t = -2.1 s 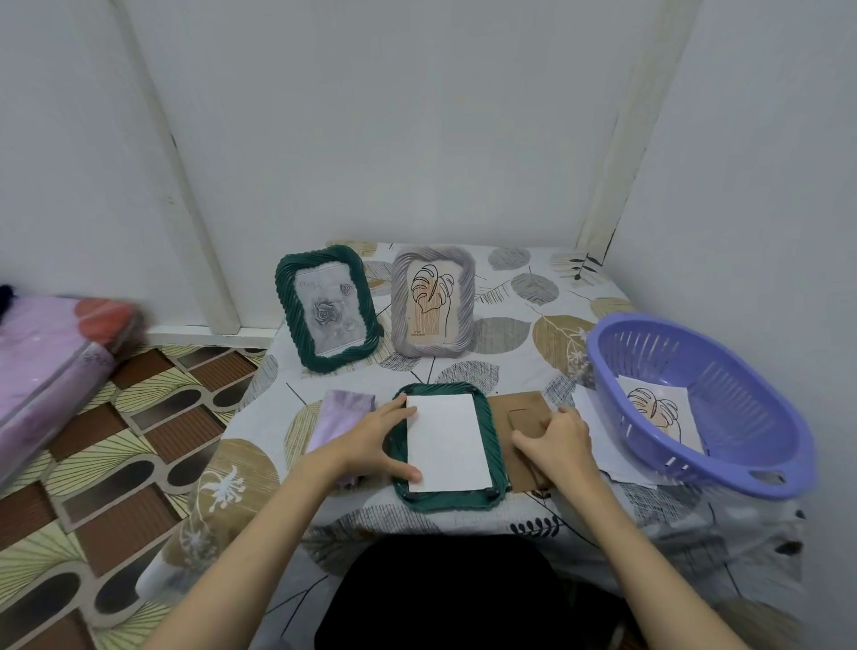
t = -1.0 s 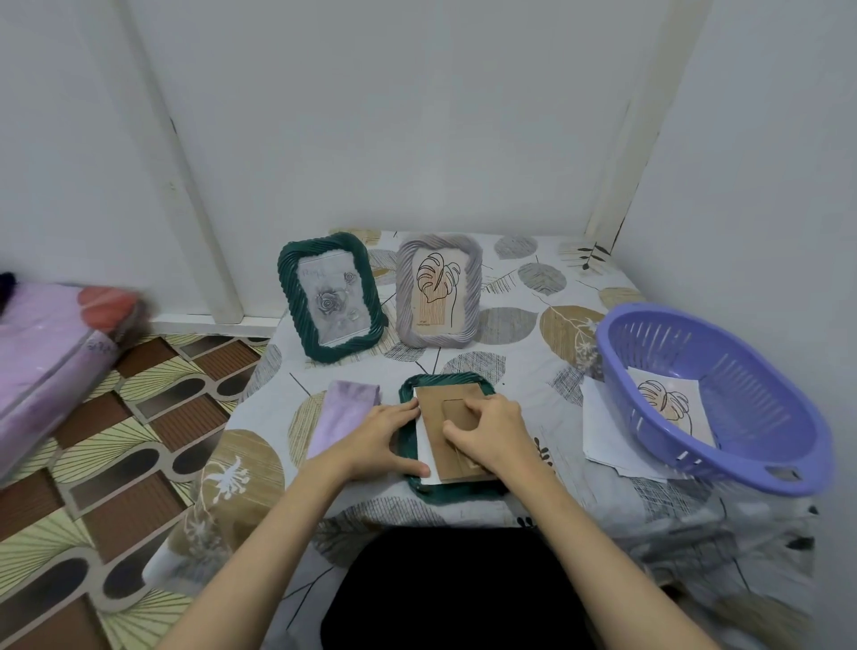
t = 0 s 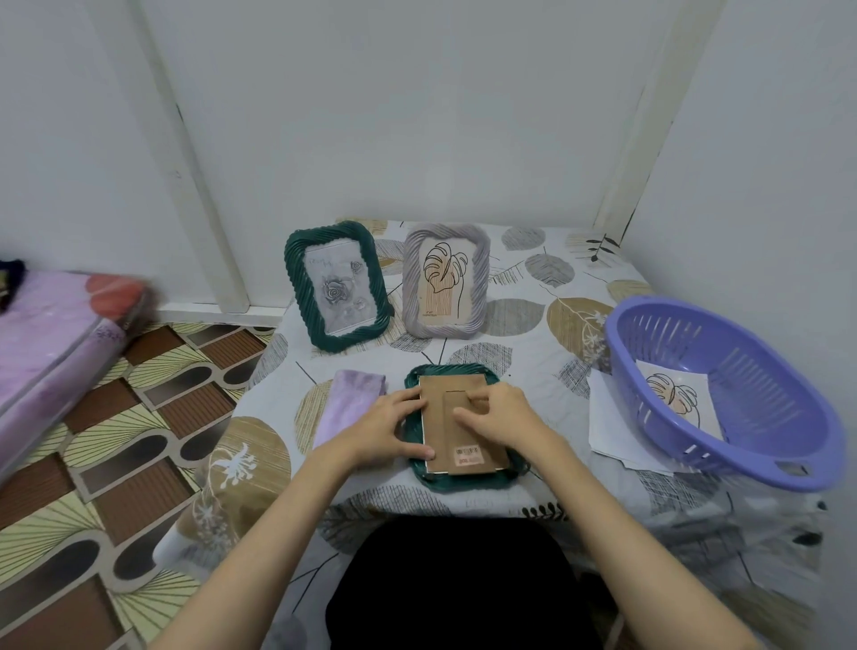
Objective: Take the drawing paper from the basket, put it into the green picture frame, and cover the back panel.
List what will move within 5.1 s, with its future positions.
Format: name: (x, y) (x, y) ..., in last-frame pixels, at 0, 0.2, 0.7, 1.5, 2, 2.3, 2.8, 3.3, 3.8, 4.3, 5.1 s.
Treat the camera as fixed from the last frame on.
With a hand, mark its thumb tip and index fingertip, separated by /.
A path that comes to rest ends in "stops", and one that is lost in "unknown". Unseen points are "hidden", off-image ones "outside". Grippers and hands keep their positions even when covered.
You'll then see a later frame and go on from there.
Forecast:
left hand: (435, 453)/(427, 394) (434, 453)/(427, 394) (450, 422)/(432, 385) (471, 437)/(456, 385) (470, 437)/(456, 385) (470, 437)/(457, 386) (433, 379)/(426, 361) (434, 380)/(422, 371) (473, 449)/(456, 416) (465, 455)/(453, 424) (445, 444)/(450, 423)
right hand: (454, 410)/(469, 391) (502, 436)/(481, 390) (496, 457)/(482, 413) (485, 393)/(488, 362) (485, 392)/(485, 371) (480, 394)/(485, 366) (477, 398)/(491, 365) (476, 397)/(489, 366) (495, 451)/(493, 412) (504, 472)/(508, 452) (480, 471)/(480, 440)

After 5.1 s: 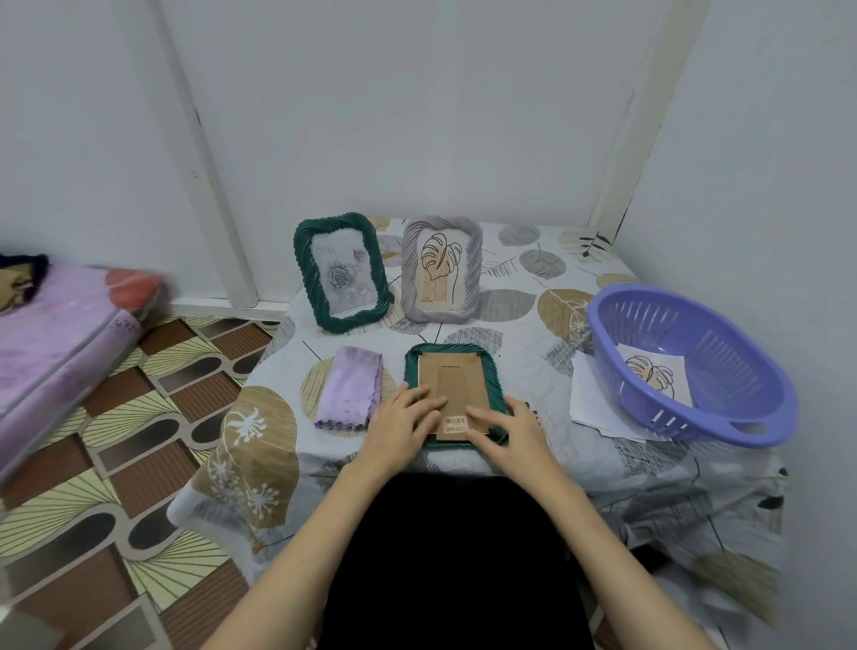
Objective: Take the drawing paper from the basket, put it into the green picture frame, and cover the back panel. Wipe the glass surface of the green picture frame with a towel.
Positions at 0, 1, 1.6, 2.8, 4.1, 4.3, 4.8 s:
lilac towel: (349, 387) (349, 387) (349, 387) (349, 387) (467, 396) (464, 375) (448, 377)
left hand: (437, 411)/(442, 394) (427, 425)/(423, 403) (390, 357)/(406, 372) (435, 417)/(406, 393) (427, 427)/(413, 355) stops
right hand: (468, 434)/(468, 409) (466, 436)/(465, 415) (432, 442)/(447, 376) (478, 441)/(497, 403) (470, 421)/(456, 394) (456, 382)/(444, 353) (445, 384)/(422, 359)

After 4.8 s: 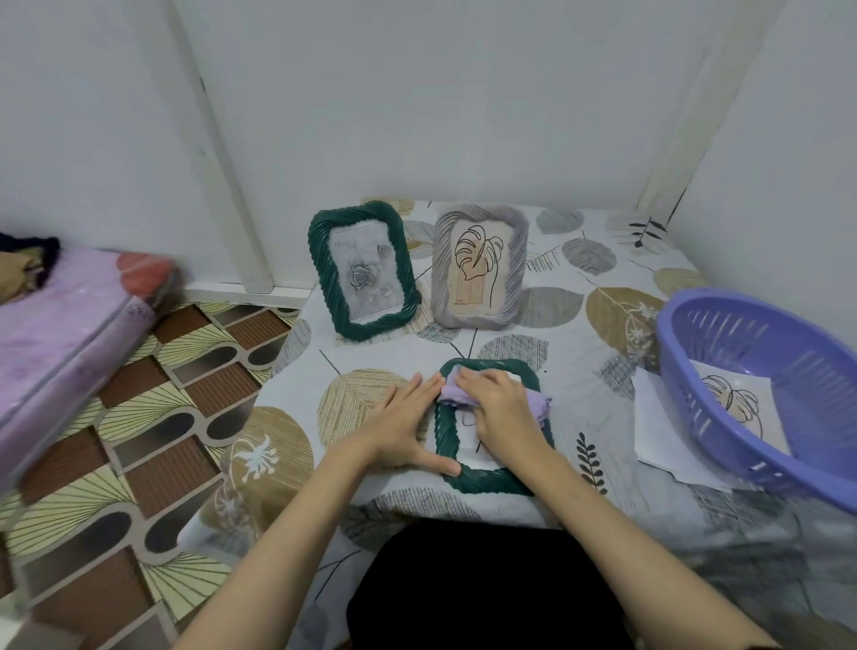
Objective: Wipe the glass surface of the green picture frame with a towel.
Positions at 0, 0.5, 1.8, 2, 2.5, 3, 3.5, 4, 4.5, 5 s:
lilac towel: (485, 394) (506, 411) (528, 439) (528, 454) (542, 457) (545, 431) (540, 401) (539, 426) (540, 411) (540, 395)
left hand: (461, 470)/(446, 373) (462, 469)/(448, 374) (461, 470)/(449, 376) (460, 470)/(449, 376) (493, 480)/(447, 377) stops
right hand: (483, 408)/(457, 377) (509, 446)/(482, 399) (556, 451)/(513, 427) (537, 471)/(496, 451) (562, 482)/(524, 442) (553, 442)/(524, 411) (520, 403)/(502, 366) (515, 449)/(522, 405) (510, 404)/(517, 373) (521, 391)/(499, 354)

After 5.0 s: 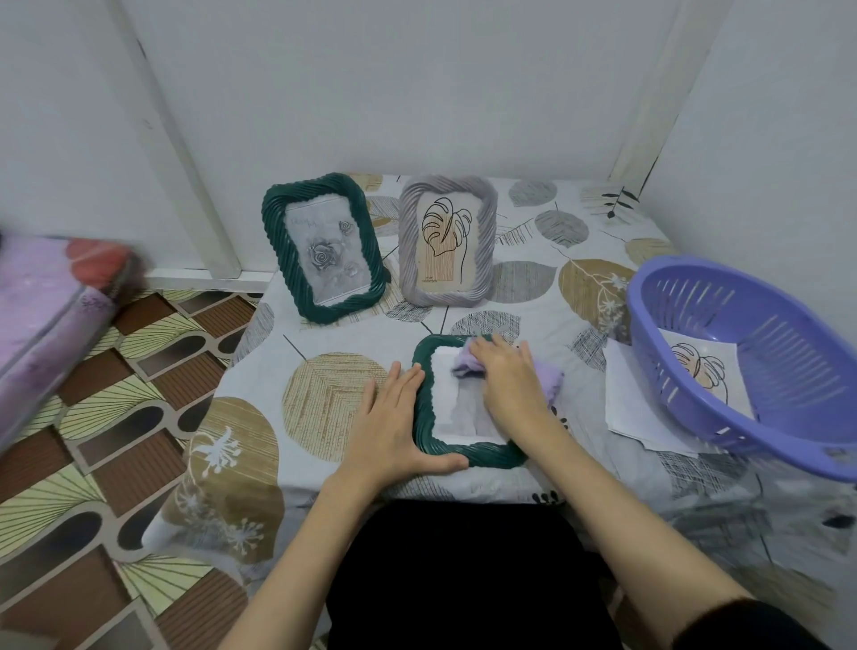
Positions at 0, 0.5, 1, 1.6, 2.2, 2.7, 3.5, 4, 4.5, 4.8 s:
green picture frame with cat drawing: (467, 399) (470, 400) (470, 401) (467, 402) (470, 403) (498, 378) (588, 275) (587, 246) (579, 250) (576, 252)
lilac towel: (512, 371) (511, 411) (503, 394) (352, 396) (312, 395) stops
left hand: (467, 463)/(420, 361) (471, 474)/(419, 363) (471, 470)/(422, 364) (351, 392)/(351, 347) (445, 405)/(421, 356) (463, 397)/(435, 317) (542, 303)/(518, 214) (538, 269)/(546, 192) (533, 272)/(544, 196) (529, 274)/(540, 200)
right hand: (493, 368)/(469, 331) (519, 425)/(473, 390) (525, 406)/(499, 382) (461, 395)/(459, 373) (503, 399)/(517, 392) (534, 386)/(554, 356) (614, 287)/(660, 182) (600, 268)/(649, 171) (591, 277)/(638, 188) (592, 284)/(632, 195)

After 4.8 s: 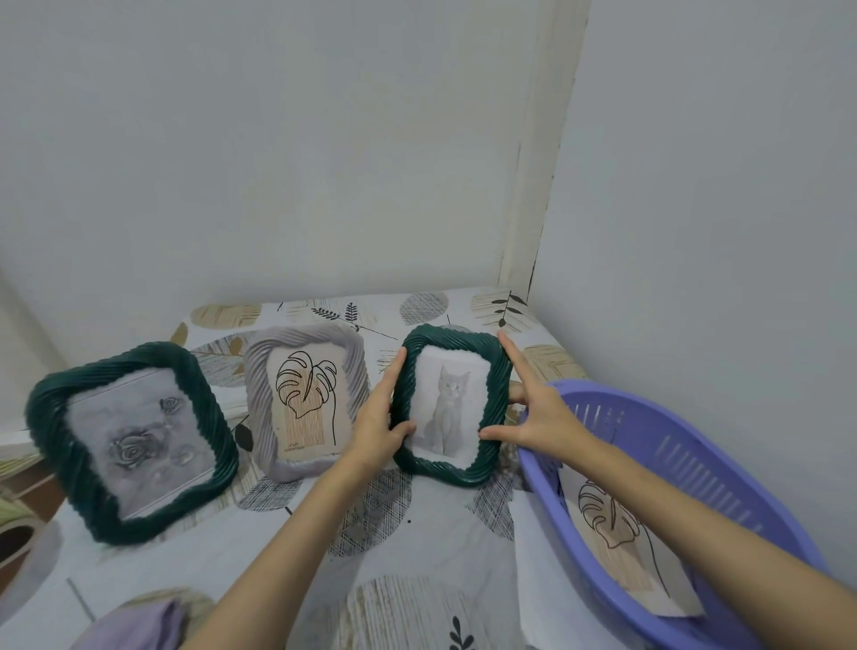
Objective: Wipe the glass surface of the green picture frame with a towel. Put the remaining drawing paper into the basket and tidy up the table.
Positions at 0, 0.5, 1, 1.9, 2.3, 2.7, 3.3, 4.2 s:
purple plastic basket: (669, 523) (669, 523) (660, 517) (725, 453) (652, 507) (643, 500) (642, 493) (642, 493)
stack of white drawing papers: (552, 583) (552, 583) (552, 583) (570, 562) (458, 530) (454, 492) (633, 481) (649, 548)
left hand: (413, 422)/(406, 345) (436, 465)/(435, 412) (550, 577)/(521, 516) (559, 589)/(547, 520) (450, 543)/(432, 486) (445, 505)/(419, 439) (585, 452)/(597, 442) (624, 516)/(613, 513)
right hand: (478, 433)/(500, 331) (616, 461)/(629, 379) (792, 536)/(735, 469) outside/(837, 448) (802, 556)/(748, 484) (785, 536)/(749, 471) (657, 502)/(655, 461) (692, 515)/(696, 528)

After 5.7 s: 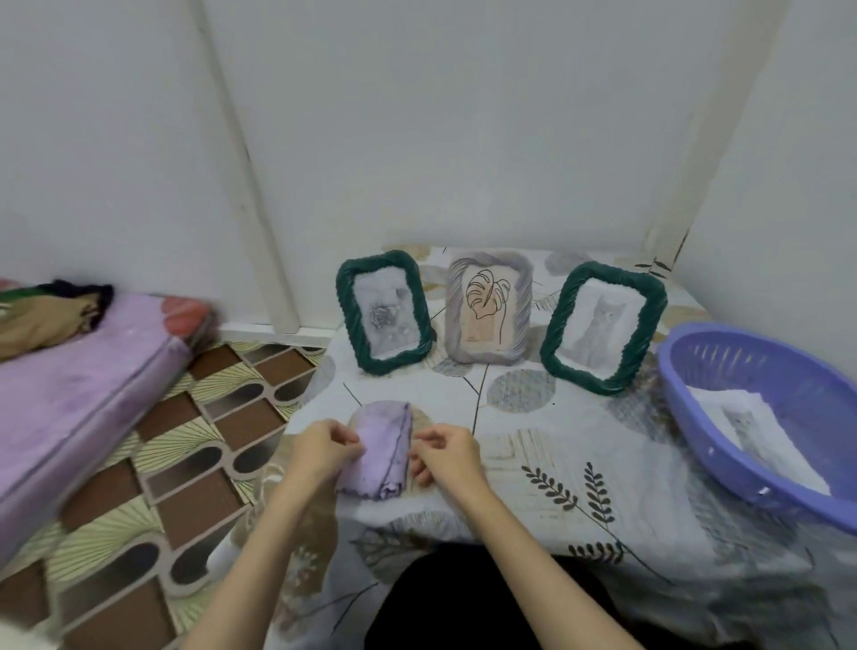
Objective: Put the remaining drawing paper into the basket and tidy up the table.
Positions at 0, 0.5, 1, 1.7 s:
left hand: (362, 449)/(359, 446) (360, 443)/(361, 433) (364, 457)/(378, 428) (393, 466)/(381, 408)
right hand: (419, 451)/(409, 447) (398, 449)/(393, 444) (400, 448)/(387, 446) (383, 439)/(382, 412)

